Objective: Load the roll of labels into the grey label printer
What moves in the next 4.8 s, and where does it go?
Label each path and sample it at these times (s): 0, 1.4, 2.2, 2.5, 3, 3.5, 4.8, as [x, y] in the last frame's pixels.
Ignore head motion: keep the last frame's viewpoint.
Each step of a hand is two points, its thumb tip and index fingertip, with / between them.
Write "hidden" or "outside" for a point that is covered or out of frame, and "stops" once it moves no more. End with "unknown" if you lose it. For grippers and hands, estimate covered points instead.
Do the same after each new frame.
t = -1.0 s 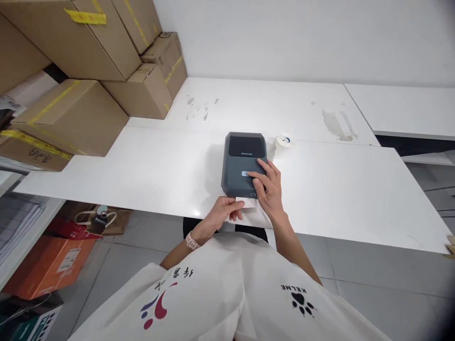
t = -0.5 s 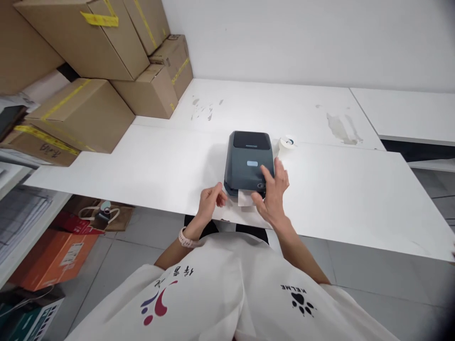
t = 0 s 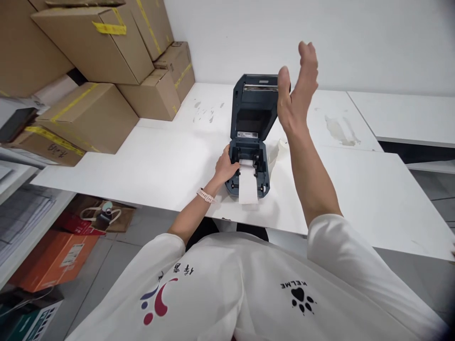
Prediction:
large white label roll: [283, 150] [287, 148] [242, 159] [244, 158] [244, 157] [245, 159] [248, 159]
left hand: [238, 164]/[231, 144] [232, 167]/[226, 142] [231, 165]/[226, 142] [232, 162]/[229, 143] [234, 163]/[234, 141] [233, 163]/[235, 142] [259, 184]/[256, 163]
right hand: [269, 88]/[277, 56] [286, 156]/[289, 141] [243, 168]/[238, 153] [241, 177]/[238, 169] [236, 183]/[236, 173] [237, 183]/[236, 173] [304, 75]/[275, 80]

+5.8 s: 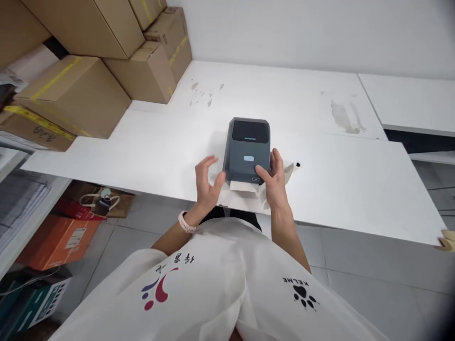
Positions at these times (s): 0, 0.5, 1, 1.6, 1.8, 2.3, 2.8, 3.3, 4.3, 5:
grey label printer: [247, 152] [248, 151] [247, 153] [247, 154] [248, 151] [250, 131] [250, 126] stops
large white label roll: [246, 146] [246, 146] [246, 146] [246, 146] [246, 146] [246, 146] [240, 145] [297, 123] [290, 135] [290, 135]
small white label roll: [294, 167] [294, 167] [294, 167] [294, 167] [294, 167] [294, 167] [294, 167] [294, 167] [250, 138] [244, 150]
left hand: [222, 173]/[219, 162] [236, 161]/[234, 152] [242, 186]/[240, 198] [226, 168]/[222, 154] [225, 167]/[224, 152] [232, 150]/[226, 129] [228, 152]/[230, 135] [229, 152]/[230, 134] [229, 152]/[230, 134] [238, 149]/[229, 132]
right hand: [258, 165]/[274, 147] [256, 167]/[264, 152] [256, 164]/[267, 147] [256, 161]/[271, 145] [269, 161]/[271, 149] [275, 96]/[292, 69] [241, 155]/[236, 136] [288, 134]/[295, 110] [251, 145]/[242, 134] [233, 193]/[233, 170]

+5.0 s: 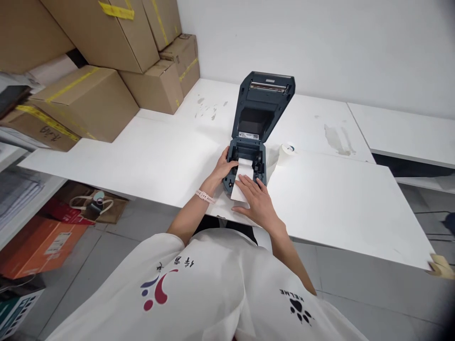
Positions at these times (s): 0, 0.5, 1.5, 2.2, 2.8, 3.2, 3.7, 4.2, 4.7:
grey label printer: [250, 141] [250, 141] [252, 143] [249, 164] [250, 165] [248, 165] [249, 159] [250, 147] [250, 142]
left hand: [240, 162]/[232, 145] [241, 162]/[233, 144] [243, 187]/[223, 165] [239, 172]/[223, 156] [244, 199]/[241, 210] [232, 188]/[230, 206] [230, 164]/[227, 156] [233, 165]/[230, 141] [232, 165]/[228, 142]
right hand: [232, 204]/[234, 182] [239, 196]/[235, 184] [306, 77]/[290, 67] [257, 179]/[250, 167] [257, 179]/[252, 171] [247, 184]/[247, 174] [283, 130]/[304, 94] [273, 117]/[273, 98] [257, 134]/[254, 129]

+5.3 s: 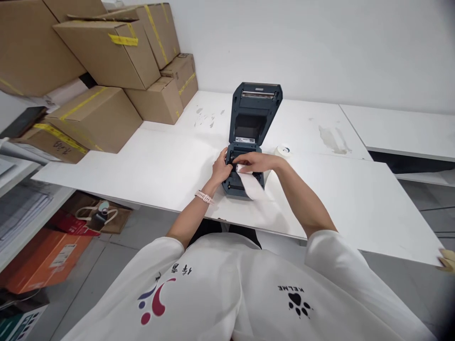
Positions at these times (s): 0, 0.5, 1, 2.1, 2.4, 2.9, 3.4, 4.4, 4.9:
grey label printer: [246, 145] [245, 147] [244, 148] [246, 146] [247, 147] [247, 148] [247, 153] [245, 168] [245, 167]
large white label roll: [282, 152] [282, 152] [285, 153] [244, 164] stops
small white label roll: [242, 169] [288, 179] stops
left hand: [230, 168]/[227, 147] [230, 168]/[226, 148] [231, 167]/[223, 147] [230, 167]/[224, 149] [232, 167]/[230, 149] [238, 181]/[225, 166] [234, 182]/[221, 169] [233, 187]/[222, 178] [241, 201]/[234, 211]
right hand: [242, 172]/[235, 166] [292, 184]/[287, 177] [281, 160]/[278, 150] [237, 189]/[233, 178] [233, 193]/[232, 181] [262, 162]/[257, 158] [293, 115]/[265, 114] [260, 180]/[254, 167] [250, 183]/[245, 175]

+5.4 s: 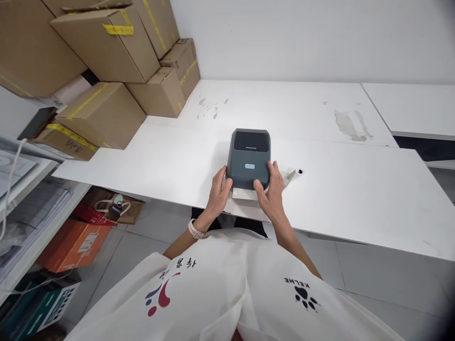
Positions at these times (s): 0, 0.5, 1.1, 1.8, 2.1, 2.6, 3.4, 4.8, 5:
grey label printer: [250, 160] [252, 159] [251, 136] stops
large white label roll: [248, 154] [248, 154] [248, 154] [275, 142] [300, 135] [287, 146] stops
small white label roll: [296, 172] [296, 172] [296, 172] [296, 172] [296, 172] [297, 173] [243, 156] [247, 160] [246, 159]
left hand: [229, 177]/[226, 165] [226, 164]/[228, 151] [233, 159]/[233, 155] [233, 158]/[233, 154] [233, 158]/[234, 154] [233, 158]/[234, 154] [234, 158]/[234, 153] [240, 156]/[236, 150] [240, 157]/[236, 150]
right hand: [255, 181]/[265, 162] [274, 169]/[279, 148] [271, 92]/[281, 67] [271, 156]/[262, 128] [292, 145]/[296, 124] [298, 177]/[298, 159] [247, 167]/[240, 159] [238, 192]/[236, 176] [238, 195]/[238, 178]

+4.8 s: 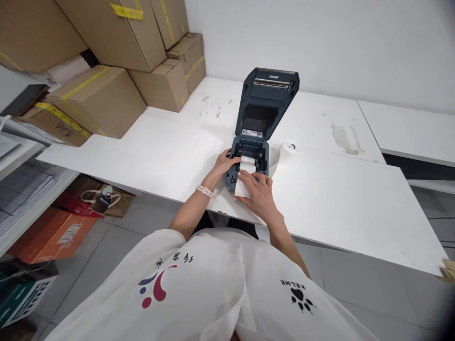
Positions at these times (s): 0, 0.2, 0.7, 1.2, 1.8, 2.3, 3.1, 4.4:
grey label printer: [254, 138] [254, 138] [253, 138] [254, 139] [250, 161] [250, 161] [251, 162] [253, 138]
left hand: [240, 158]/[237, 151] [241, 158]/[237, 151] [240, 171]/[235, 157] [240, 177]/[230, 158] [242, 165]/[237, 155] [235, 186]/[233, 200] [222, 175]/[225, 168] [233, 161]/[239, 149]
right hand: [236, 193]/[236, 177] [236, 196]/[237, 179] [237, 199]/[238, 180] [313, 78]/[284, 72] [260, 172]/[255, 159] [261, 172]/[254, 164] [260, 184]/[272, 164] [247, 165]/[237, 161]

